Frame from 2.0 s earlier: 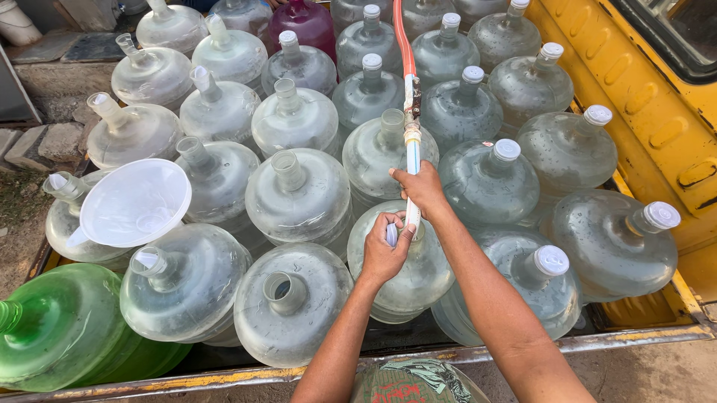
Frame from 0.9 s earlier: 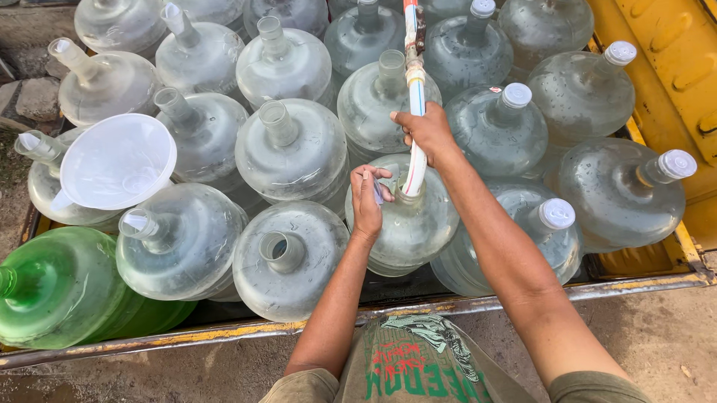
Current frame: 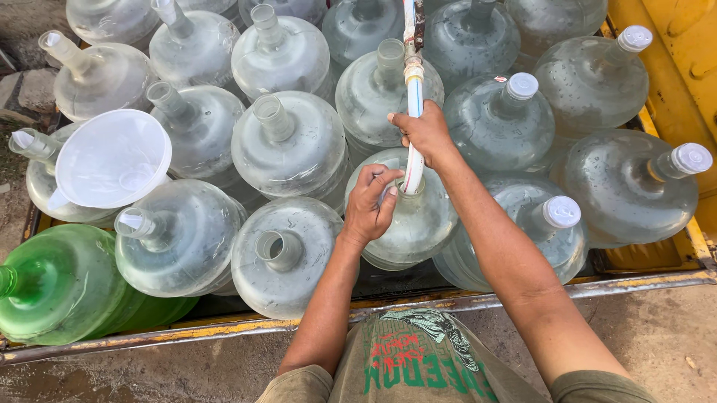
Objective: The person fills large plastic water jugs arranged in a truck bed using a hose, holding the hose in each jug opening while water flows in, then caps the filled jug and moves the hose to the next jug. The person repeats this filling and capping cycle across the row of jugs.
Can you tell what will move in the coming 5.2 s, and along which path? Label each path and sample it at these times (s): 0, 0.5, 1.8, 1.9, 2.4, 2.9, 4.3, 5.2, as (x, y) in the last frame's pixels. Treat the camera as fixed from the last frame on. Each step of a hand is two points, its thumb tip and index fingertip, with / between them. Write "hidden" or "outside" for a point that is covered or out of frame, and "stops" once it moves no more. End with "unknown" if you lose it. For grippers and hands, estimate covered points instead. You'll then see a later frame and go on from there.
orange hose with white nozzle and valve: (413, 71) (423, 70) (418, 62) (417, 60) (425, 64) (419, 67) outside outside
white plastic jug cap: (383, 195) (382, 187) hidden hidden hidden hidden hidden (408, 184)
left hand: (392, 192)/(399, 175) (392, 189)/(397, 161) (320, 258)/(316, 245) (324, 248)/(320, 236) unknown
right hand: (390, 117)/(405, 120) (400, 113)/(415, 116) (392, 107)/(408, 106) (389, 107)/(405, 105) (395, 108)/(404, 116) (392, 106)/(400, 107) outside outside

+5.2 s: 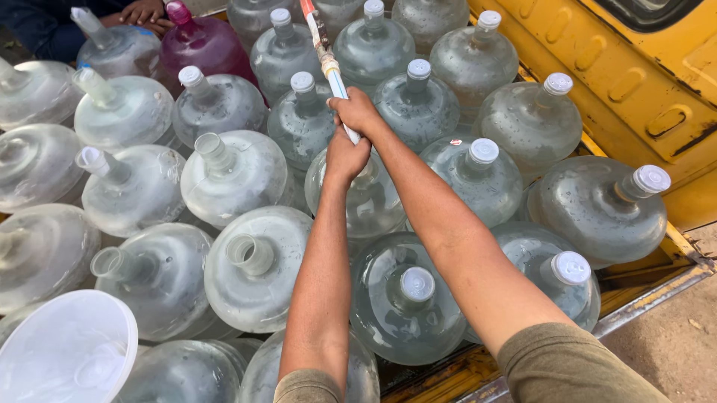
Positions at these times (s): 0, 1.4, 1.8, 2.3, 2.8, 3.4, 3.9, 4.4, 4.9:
orange hose with white nozzle and valve: (329, 65) (346, 64) (347, 67) (347, 66) (348, 66) stops
left hand: (367, 137)/(353, 126) (373, 134)/(363, 134) (372, 138)/(365, 138) (373, 139)/(367, 139) (378, 138)/(367, 142) (374, 139)/(360, 145) stops
right hand: (327, 98)/(335, 101) (329, 105)/(350, 100) (332, 110)/(356, 94) (333, 103)/(357, 93) (336, 98)/(355, 93) (346, 108)/(360, 96) (344, 105)/(359, 95) (341, 105)/(362, 86) (351, 123)/(340, 93)

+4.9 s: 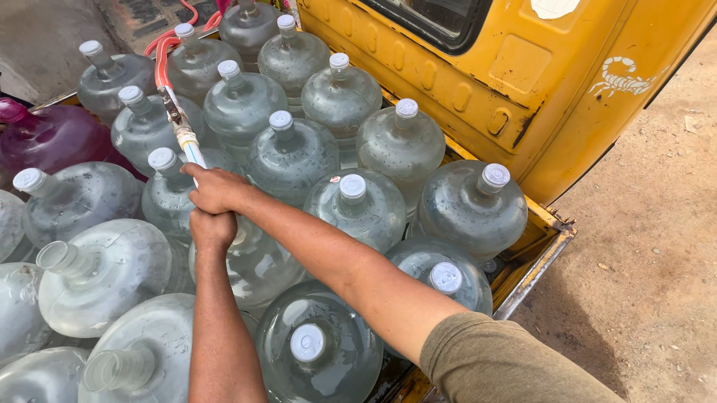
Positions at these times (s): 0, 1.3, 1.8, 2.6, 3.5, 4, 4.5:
orange hose with white nozzle and valve: (186, 137) (186, 138) (185, 139) (187, 141) (175, 146) (170, 149) (171, 153)
right hand: (196, 195)/(180, 167) (195, 195)/(193, 186) (197, 193)/(190, 183) (198, 193)/(191, 186) (187, 188)/(187, 181) stops

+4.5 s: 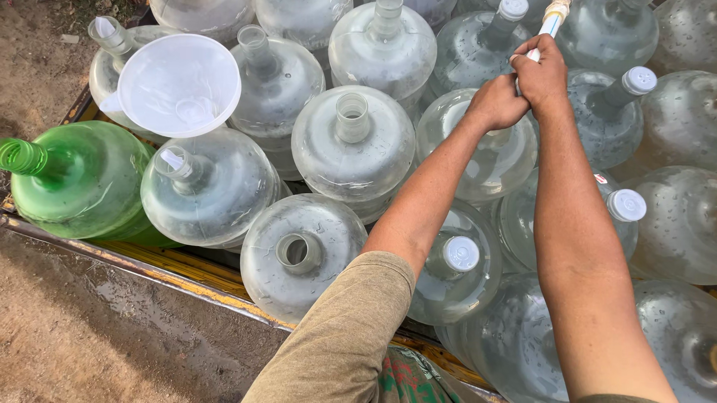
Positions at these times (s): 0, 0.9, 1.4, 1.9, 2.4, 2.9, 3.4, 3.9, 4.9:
right hand: (513, 56)/(520, 49) (517, 48)/(521, 44) (523, 20)/(526, 25) (509, 38)/(528, 46) (506, 37)/(524, 45) (515, 38)/(532, 46) (518, 36)/(536, 43) (518, 28)/(535, 35) (514, 36)/(531, 45)

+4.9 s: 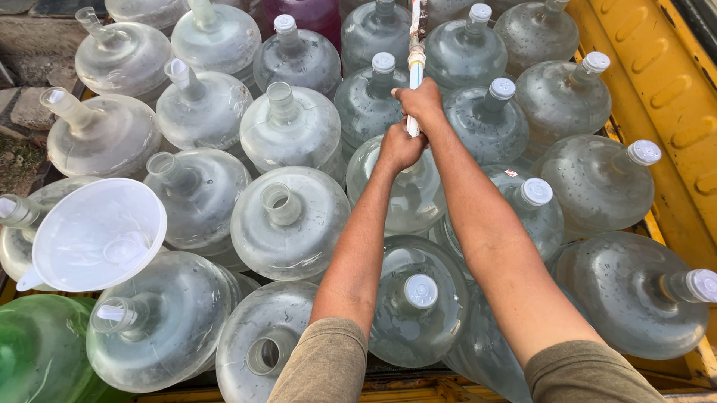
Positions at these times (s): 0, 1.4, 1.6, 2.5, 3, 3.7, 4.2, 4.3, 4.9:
orange hose with white nozzle and valve: (416, 59) (418, 62) (418, 62) (416, 61) (417, 61) (418, 61) (423, 59) (425, 59) (430, 58)
left hand: (427, 134)/(423, 132) (430, 136)/(425, 135) (430, 136)/(425, 134) (428, 136)/(425, 131) (427, 138)/(424, 134) (430, 135)/(424, 132) (433, 134)/(418, 125) (435, 135)/(414, 116) (431, 124)/(415, 107)
right hand: (391, 88)/(408, 90) (394, 89)/(407, 92) (394, 88)/(409, 91) (395, 85)/(409, 89) (398, 86)/(411, 88) (395, 90)/(411, 90) (406, 77)/(412, 86) stops

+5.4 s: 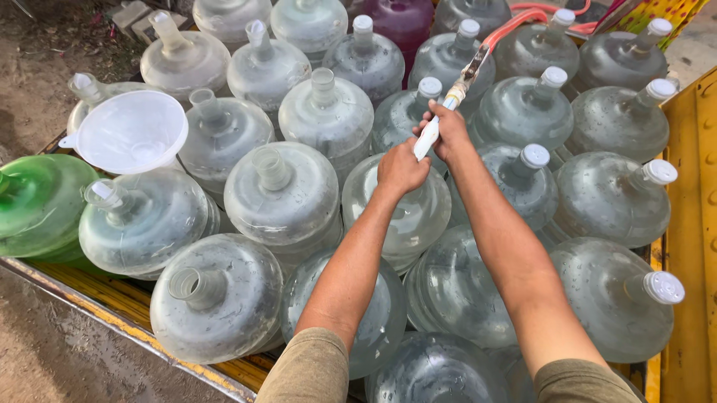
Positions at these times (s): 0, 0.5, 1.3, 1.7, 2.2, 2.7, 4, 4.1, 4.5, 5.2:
right hand: (430, 94)/(429, 101) (432, 100)/(434, 105) (436, 103)/(437, 111) (442, 102)/(440, 107) (424, 103)/(428, 115) (427, 101)/(428, 115) (416, 114)/(427, 117) (417, 115)/(426, 118) (426, 104)/(431, 115) (422, 107)/(431, 116)

